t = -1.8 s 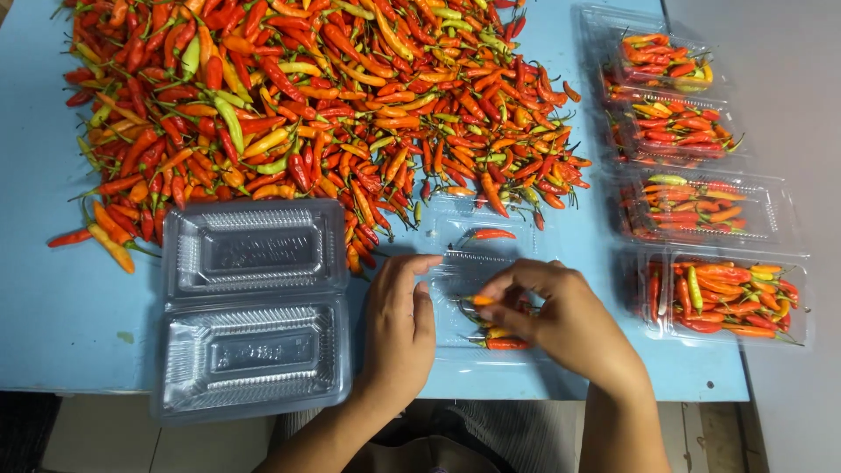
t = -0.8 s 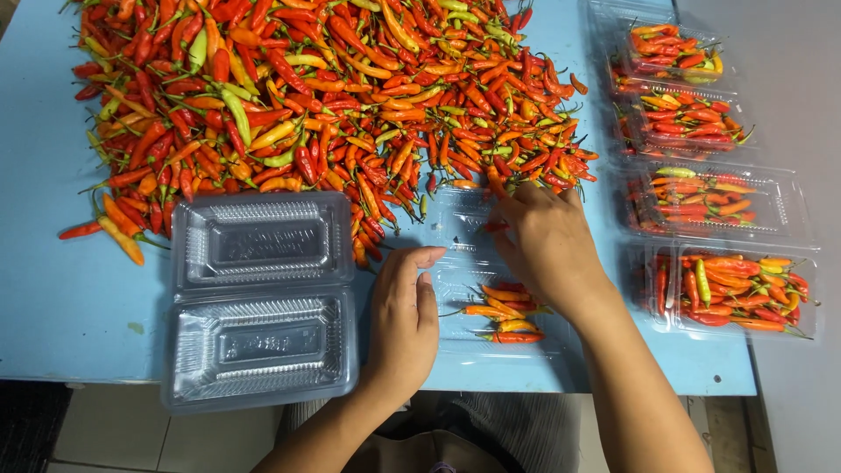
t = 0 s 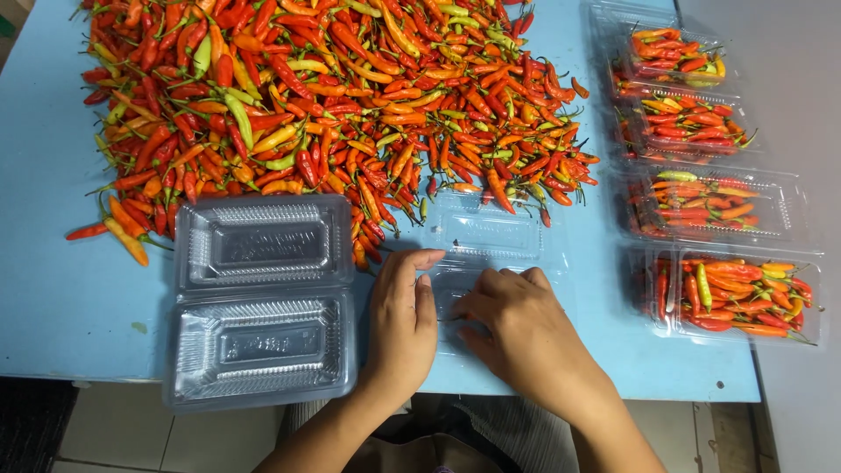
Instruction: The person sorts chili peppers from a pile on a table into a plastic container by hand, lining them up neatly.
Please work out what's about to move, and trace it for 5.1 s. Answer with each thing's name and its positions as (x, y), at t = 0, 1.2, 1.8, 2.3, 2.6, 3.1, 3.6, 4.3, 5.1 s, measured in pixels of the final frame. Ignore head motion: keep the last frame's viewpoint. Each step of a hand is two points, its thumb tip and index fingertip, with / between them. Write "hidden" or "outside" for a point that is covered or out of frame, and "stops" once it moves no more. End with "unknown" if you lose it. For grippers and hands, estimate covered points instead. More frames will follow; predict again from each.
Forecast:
orange-red chili pepper: (499, 189) (499, 189) (499, 189) (499, 189) (499, 189) (499, 189) (500, 195) (500, 238) (496, 292)
right hand: (462, 332)/(455, 319) (501, 315)/(502, 300) (471, 296)/(474, 294) (473, 305)/(475, 293) (459, 306)/(459, 301) (528, 180)/(522, 176) (502, 180)/(488, 180) (516, 259)/(515, 241) (488, 307)/(479, 289)

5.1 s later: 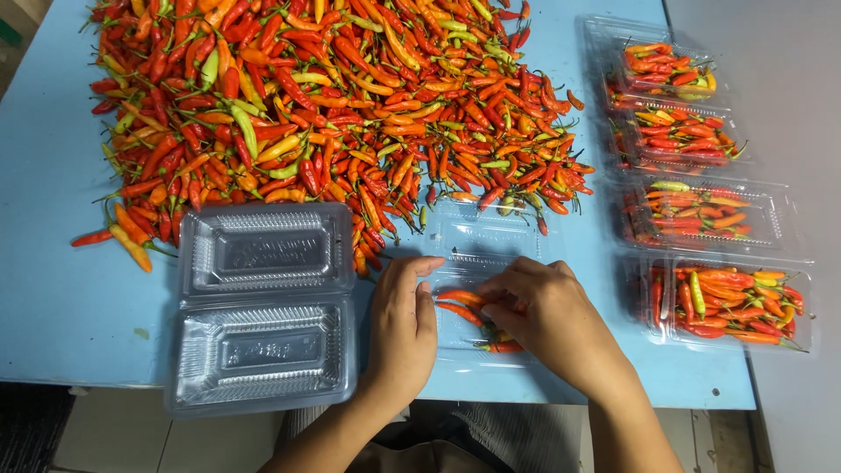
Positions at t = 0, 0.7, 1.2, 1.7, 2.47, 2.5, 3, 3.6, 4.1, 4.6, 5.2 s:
red-orange chili pepper: hidden hidden hidden hidden hidden hidden (484, 214) (462, 311) (454, 341) stops
right hand: (487, 313)/(478, 295) (430, 159)/(453, 166) (473, 164)/(478, 158) (435, 164)/(448, 157) (448, 177)/(459, 168) (450, 179)/(458, 169) (499, 231)/(487, 215) (472, 327)/(469, 316) (472, 314)/(482, 314) (501, 250)/(501, 243) (493, 129)/(485, 84)

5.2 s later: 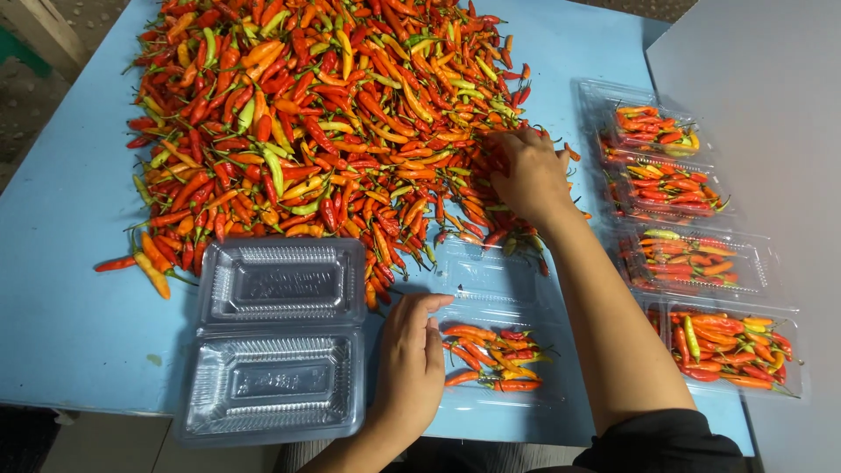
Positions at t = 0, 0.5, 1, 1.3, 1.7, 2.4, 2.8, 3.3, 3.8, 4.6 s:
small red chili pepper: hidden hidden hidden (510, 208) (516, 211) (473, 360) (483, 363) stops
tapered orange-red chili pepper: hidden hidden hidden hidden hidden hidden hidden hidden (511, 293) (473, 382)
right hand: (498, 176)/(492, 136) (532, 197)/(521, 191) (489, 198)/(484, 176) (515, 217)/(505, 202) (528, 211)/(523, 210) (484, 369)/(469, 360) (508, 307)/(504, 294) (504, 218)/(513, 218) (535, 313)/(528, 309) (497, 394)/(489, 377)

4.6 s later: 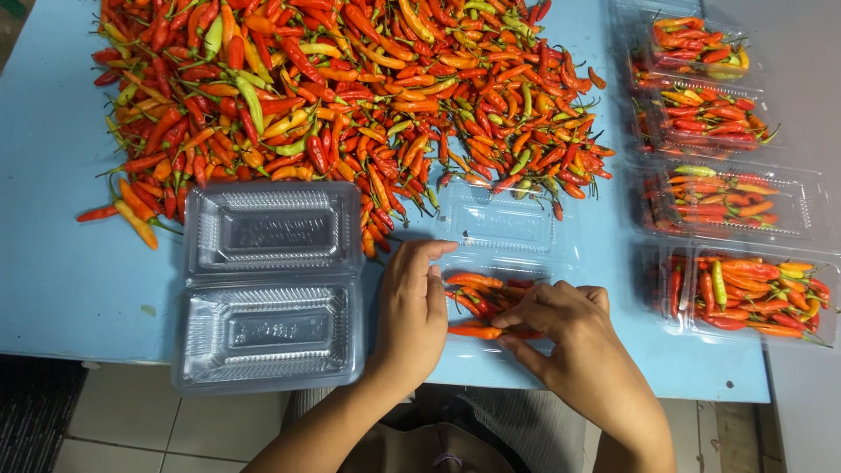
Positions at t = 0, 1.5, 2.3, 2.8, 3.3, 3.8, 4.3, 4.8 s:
right hand: (501, 344)/(493, 327) (445, 155)/(416, 148) (429, 158)/(454, 158) (448, 163)/(457, 153) (443, 141)/(448, 137) (370, 140)/(388, 146) (514, 80)/(512, 83) (540, 68)/(553, 72)

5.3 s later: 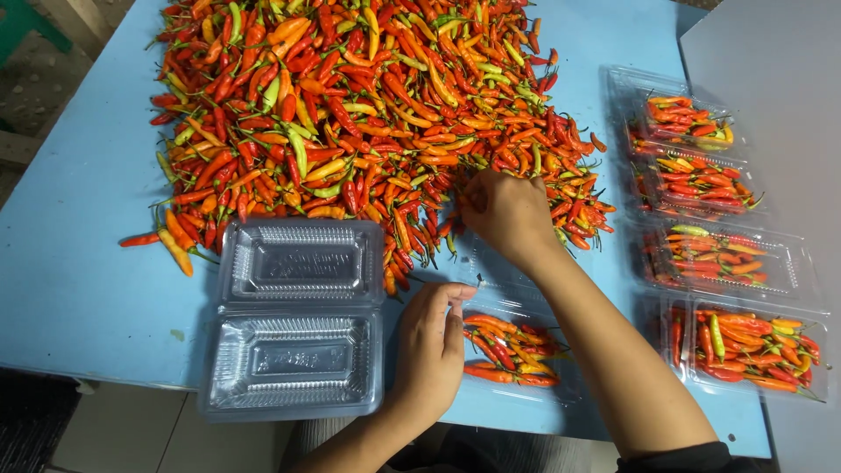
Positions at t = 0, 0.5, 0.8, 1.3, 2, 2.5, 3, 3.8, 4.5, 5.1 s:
bunch of yellow-orange chili peppers: hidden hidden hidden (531, 239) (492, 339) (512, 334) (483, 346) hidden hidden hidden
left hand: (452, 314)/(471, 296) (452, 313)/(470, 295) (451, 316)/(472, 296) (456, 311)/(473, 296) (459, 305)/(474, 294) (460, 303)/(472, 294) (459, 306)/(472, 296) (458, 289)/(458, 272) (458, 294)/(461, 269) (459, 297)/(463, 272)
right hand: (467, 207)/(479, 204) (462, 195)/(481, 193) (486, 192)/(492, 190) (532, 229)/(535, 228) (484, 355)/(489, 338) (527, 343)/(526, 334) (498, 360)/(495, 351) (552, 293)/(549, 285) (488, 207)/(498, 197) (516, 185)/(520, 181)

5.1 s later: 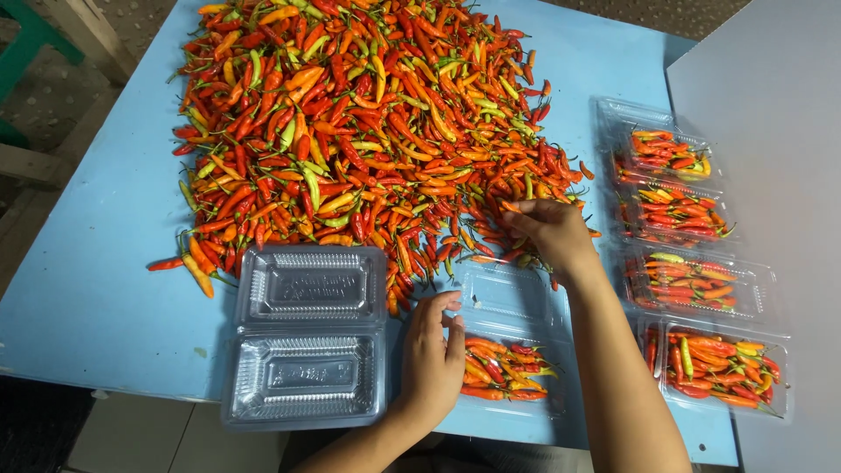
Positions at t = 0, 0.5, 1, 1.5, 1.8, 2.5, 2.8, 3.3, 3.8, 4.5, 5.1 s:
short orange chili pepper: (513, 208) (506, 329) (513, 336) (535, 391) (534, 399) stops
slender red-orange chili pepper: hidden hidden hidden hidden hidden hidden hidden hidden (504, 224) (541, 365) (530, 369)
right hand: (507, 217)/(511, 213) (499, 344)/(491, 326) (517, 348)/(509, 331) (542, 397)/(527, 380) (555, 389)/(549, 383) (496, 238)/(492, 233) (482, 235)/(492, 227) (492, 232)/(500, 223) (503, 233)/(506, 224) (540, 382)/(539, 366) (539, 382)/(536, 367)

